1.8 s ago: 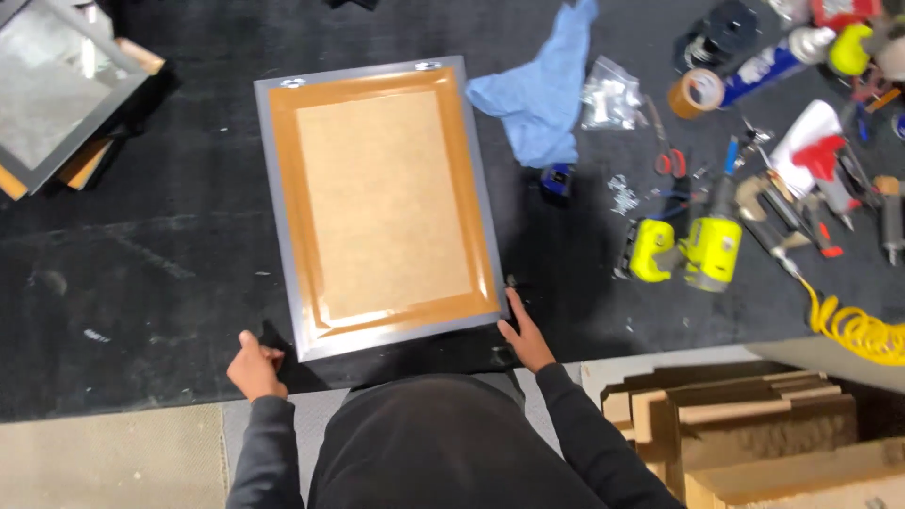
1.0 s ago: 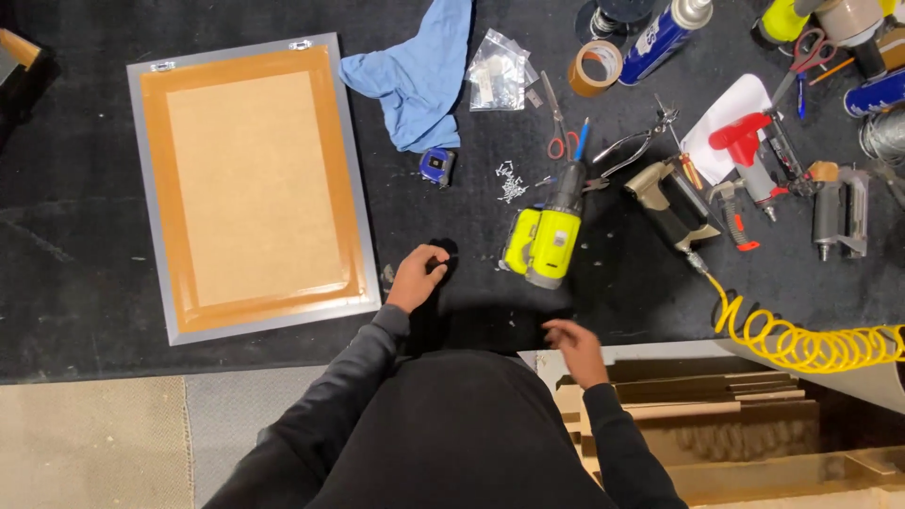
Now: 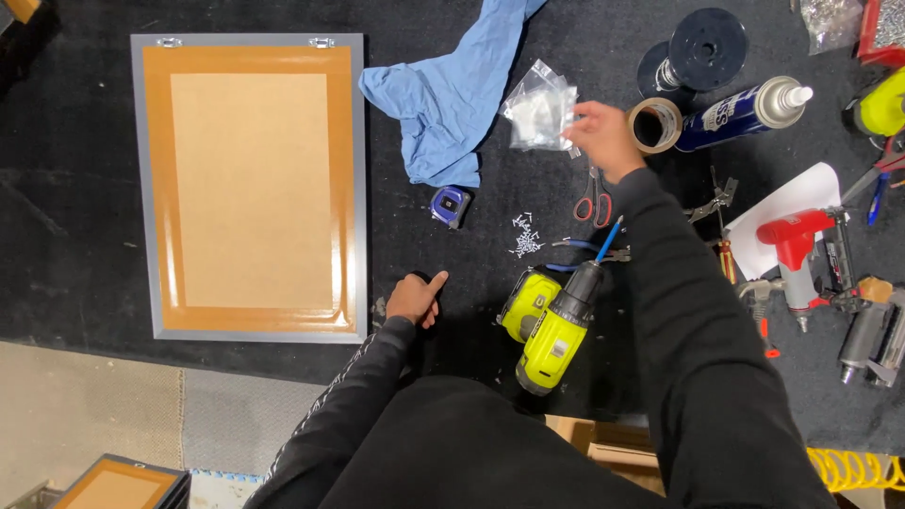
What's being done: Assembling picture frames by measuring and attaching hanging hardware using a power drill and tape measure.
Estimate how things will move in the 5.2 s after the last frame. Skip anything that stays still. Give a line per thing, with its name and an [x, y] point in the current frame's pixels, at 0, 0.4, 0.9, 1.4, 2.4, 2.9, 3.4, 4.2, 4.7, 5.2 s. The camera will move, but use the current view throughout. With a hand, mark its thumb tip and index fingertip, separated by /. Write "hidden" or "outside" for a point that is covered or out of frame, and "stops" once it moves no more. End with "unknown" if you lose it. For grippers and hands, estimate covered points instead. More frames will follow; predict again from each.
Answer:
small clear plastic bag: [554, 107] [603, 121] [416, 345] [400, 393] [399, 393] [399, 406] [409, 374] [374, 350] [418, 254] [476, 157]
left hand: [444, 275]/[436, 314] [434, 273]/[436, 292] [424, 352]/[426, 366] [417, 374]/[419, 395] [418, 378]/[412, 388] [402, 397]/[404, 414] [403, 374]/[396, 396] [342, 319]/[395, 292] [409, 219]/[422, 218] [490, 144]/[488, 125]
right hand: [565, 134]/[570, 111] [595, 149]/[603, 138] [413, 376]/[411, 366] [409, 406]/[406, 383] [410, 411]/[404, 389] [411, 404]/[405, 391] [434, 363]/[430, 363] [409, 343]/[403, 344] [424, 355]/[406, 339] [474, 419]/[453, 410]

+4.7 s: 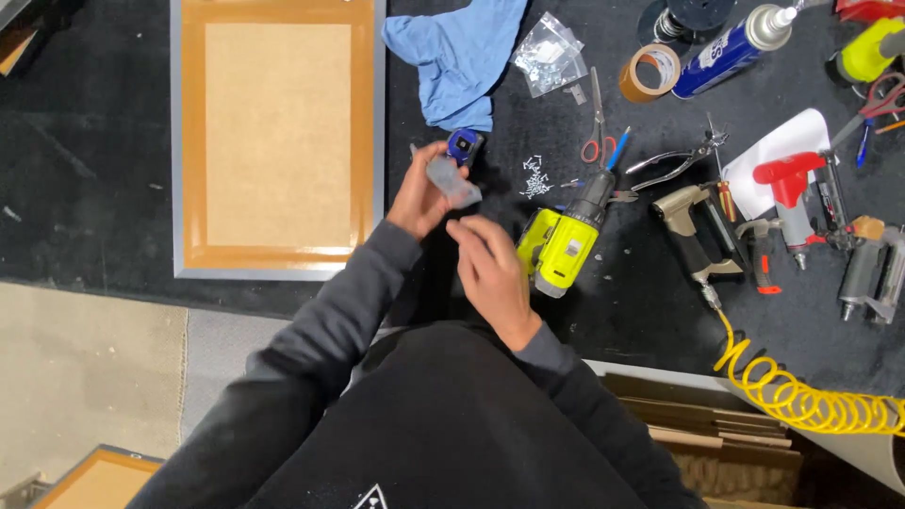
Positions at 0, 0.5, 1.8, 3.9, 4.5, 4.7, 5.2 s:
small clear plastic bag: [448, 178] [500, 94] [454, 235] hidden hidden hidden hidden
left hand: [440, 145]/[450, 149] [513, 84]/[512, 64] [438, 220]/[485, 159] [748, 446]/[749, 438] [444, 384]/[456, 380] [386, 368]/[400, 368] [299, 381]/[311, 365]
right hand: [463, 241]/[448, 222] [505, 319]/[486, 307] [550, 311]/[547, 267] [744, 401]/[756, 396] [539, 365]/[533, 354] [478, 296]/[482, 275] [449, 147]/[472, 130]

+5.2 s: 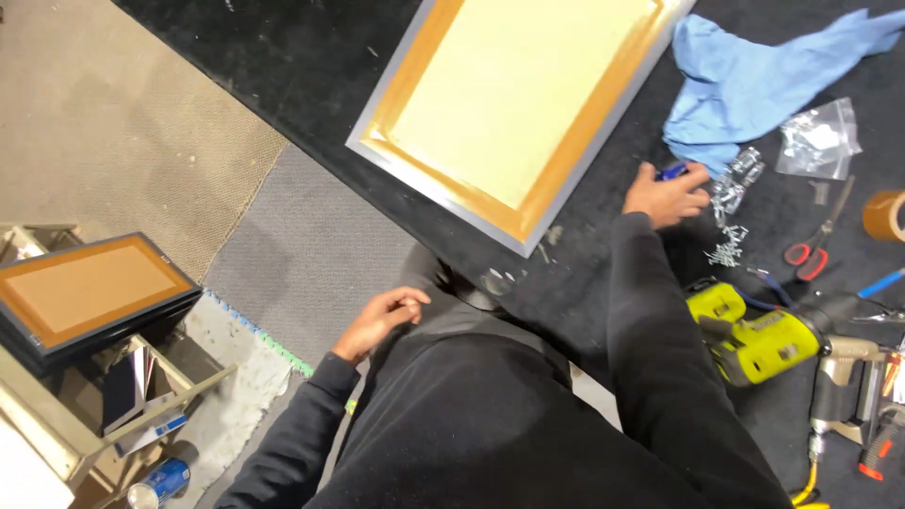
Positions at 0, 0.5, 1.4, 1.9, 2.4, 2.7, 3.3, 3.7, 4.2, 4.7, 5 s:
blue tape measure: [674, 175] [433, 169] [289, 133] [303, 125] [313, 126] [315, 126] [314, 127] [306, 145] [402, 201] [485, 208] [532, 212]
left hand: [415, 309]/[430, 300] [375, 142]/[404, 118] [322, 145]/[319, 149] [346, 131]/[336, 141] [351, 135]/[347, 146] [352, 136]/[346, 147] [341, 127]/[337, 142] [323, 148]/[310, 160] [437, 217]/[424, 223] [561, 296]/[552, 290] [610, 261]/[604, 256]
right hand: [646, 171]/[686, 170] [437, 181]/[468, 159] [444, 207]/[462, 200] [439, 179]/[444, 188] [445, 184]/[445, 187] [449, 184]/[447, 186] [453, 192]/[451, 193] [418, 233]/[419, 236] [536, 289]/[532, 282] [695, 217]/[720, 208] [697, 212]/[719, 210]

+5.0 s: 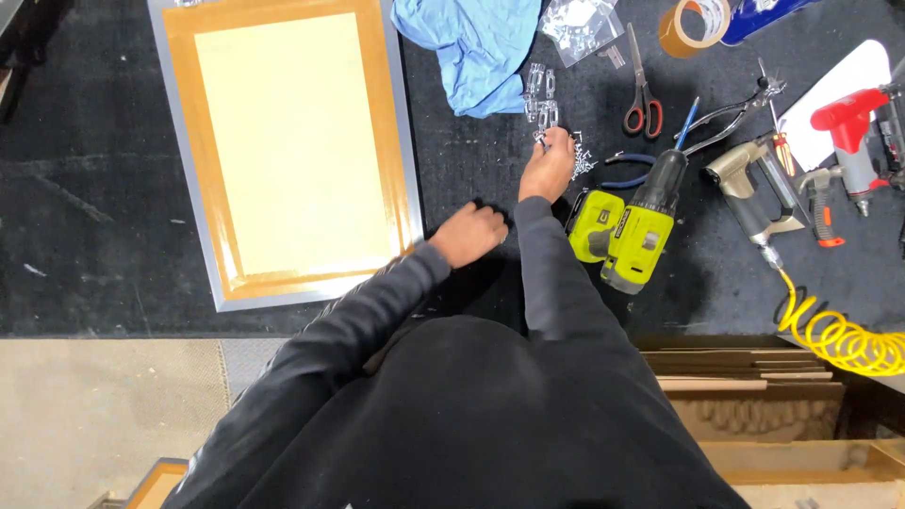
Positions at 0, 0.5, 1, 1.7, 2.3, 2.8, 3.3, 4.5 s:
blue tape measure: [411, 254] [476, 207] stops
small metal hanger bracket: [542, 139] [450, 204] [322, 303] [315, 297] [321, 296] [317, 296] [317, 296] hidden
left hand: [502, 237]/[494, 236] [445, 212]/[447, 188] [324, 304]/[318, 300] [317, 298]/[312, 290] [322, 299]/[315, 294] [317, 300]/[312, 295] [318, 301]/[311, 295] [389, 261]/[396, 261]
right hand: [535, 147]/[547, 135] [450, 214]/[461, 190] [333, 308]/[320, 287] [326, 298]/[322, 291] [332, 296]/[331, 290] [333, 296]/[331, 290] [328, 296]/[328, 291] [575, 311]/[611, 312]

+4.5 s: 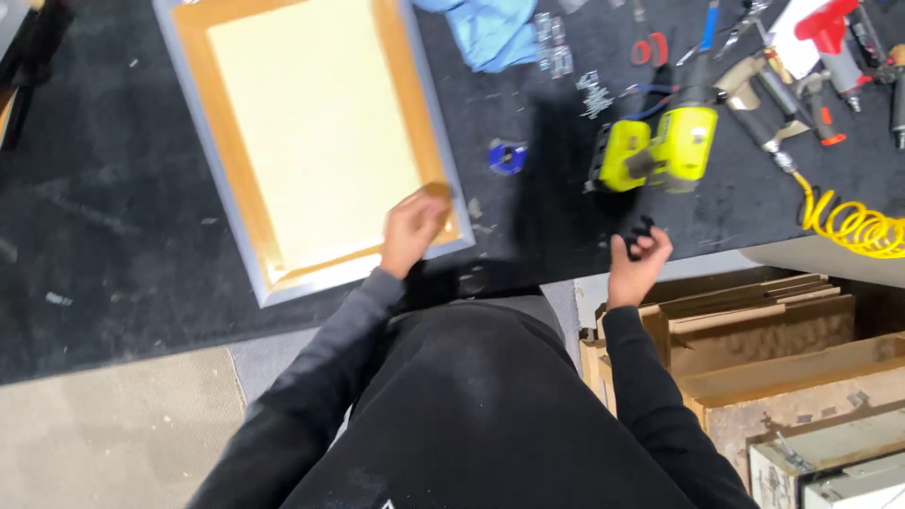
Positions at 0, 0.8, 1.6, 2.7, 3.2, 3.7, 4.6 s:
lime green power drill: [679, 144] [693, 180] [687, 193] [688, 195] [683, 197] [683, 193] [674, 191]
left hand: [438, 209]/[446, 207] [583, 121]/[590, 107] [599, 87]/[610, 80] [604, 83]/[637, 76] [601, 84]/[619, 86] [609, 97]/[611, 94] [542, 120]/[538, 122]
right hand: [615, 240]/[652, 232] [653, 185]/[647, 187] [678, 185]/[661, 188] [684, 192]/[649, 195] [683, 193]/[641, 196] [675, 188]/[652, 194] [666, 186]/[660, 184]

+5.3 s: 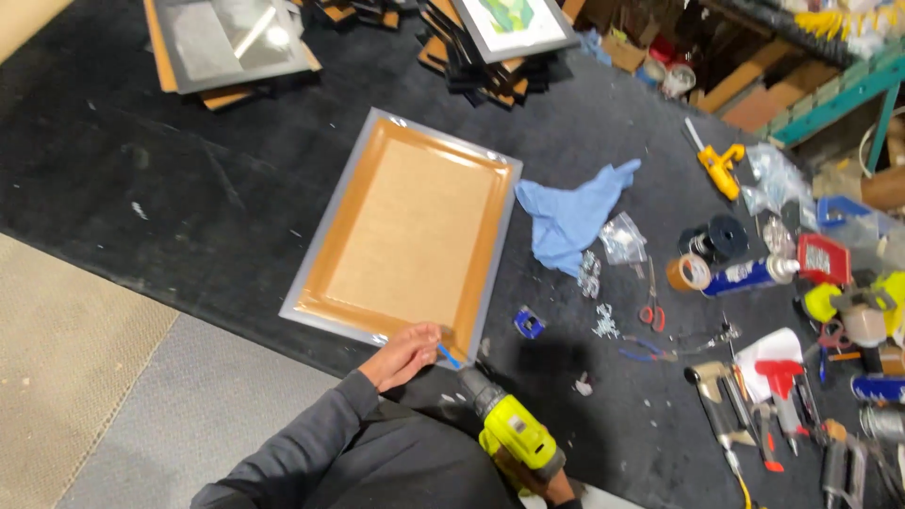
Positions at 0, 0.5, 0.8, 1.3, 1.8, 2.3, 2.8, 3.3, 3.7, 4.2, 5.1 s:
lime green power drill: [518, 428] [465, 424] [473, 439] [486, 410] [426, 352] [408, 344] [392, 348] [389, 349] [393, 345] [403, 354] [406, 342]
small metal hanger bracket: [379, 339] [379, 339] [379, 339] [379, 339] [390, 343] [401, 346] [400, 348] [399, 349] [398, 351] [403, 357] [393, 347]
small silver screw: [437, 344] [363, 335] [362, 337] [394, 321] [391, 340] [402, 345] hidden hidden hidden hidden hidden
left hand: [440, 338]/[436, 341] [362, 336]/[361, 337] [362, 333]/[360, 332] [397, 320]/[399, 320] [382, 335]/[397, 333] [390, 339]/[405, 342] [400, 345]/[413, 332] [391, 342]/[397, 332] [394, 343]/[404, 333] [405, 353]/[414, 336] [391, 349]/[385, 337]
right hand: [501, 452]/[505, 425] [445, 448]/[468, 414] [447, 457]/[464, 426] [460, 432]/[461, 451] [412, 366]/[431, 376] [393, 362]/[419, 359] [380, 367]/[410, 356] [395, 374]/[396, 349] [400, 371]/[400, 352] [387, 376]/[425, 366] [390, 362]/[421, 358]

